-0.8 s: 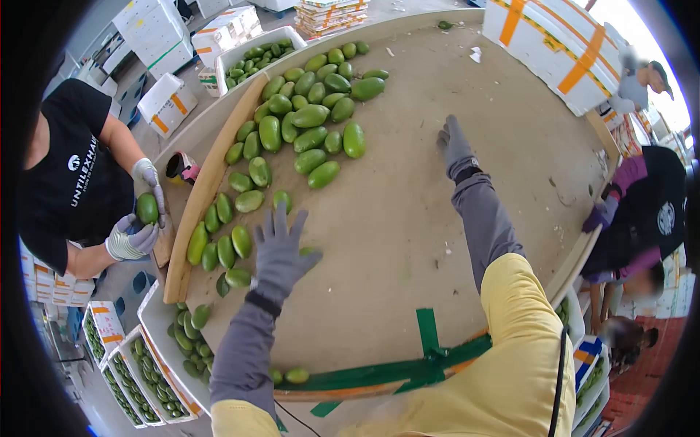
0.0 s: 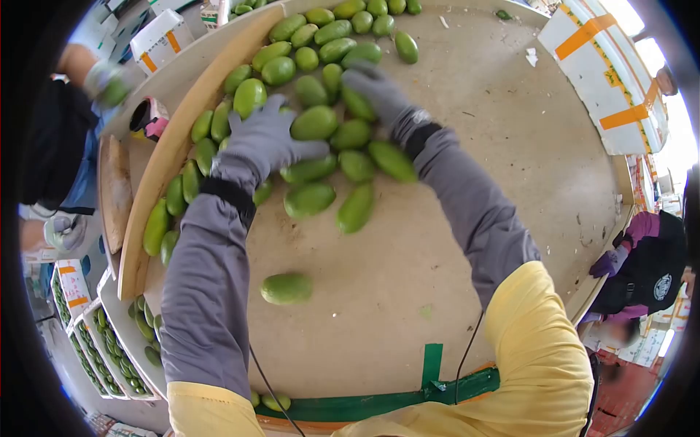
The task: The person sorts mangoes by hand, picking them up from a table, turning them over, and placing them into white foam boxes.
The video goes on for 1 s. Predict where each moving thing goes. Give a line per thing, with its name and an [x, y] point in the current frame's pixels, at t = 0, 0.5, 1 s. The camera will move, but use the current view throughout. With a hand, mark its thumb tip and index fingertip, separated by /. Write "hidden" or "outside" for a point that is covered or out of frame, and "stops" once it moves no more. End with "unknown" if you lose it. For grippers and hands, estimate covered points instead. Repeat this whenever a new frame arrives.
green mango: [355, 208] [415, 307] [415, 307]
bunch of green mangoes: [331, 155] [214, 348] [245, 430]
left hand: [321, 149]/[291, 110] [224, 333]/[197, 294] [277, 414]/[251, 381]
right hand: [344, 77]/[347, 67] [169, 290]/[176, 244] [481, 234]/[495, 211]

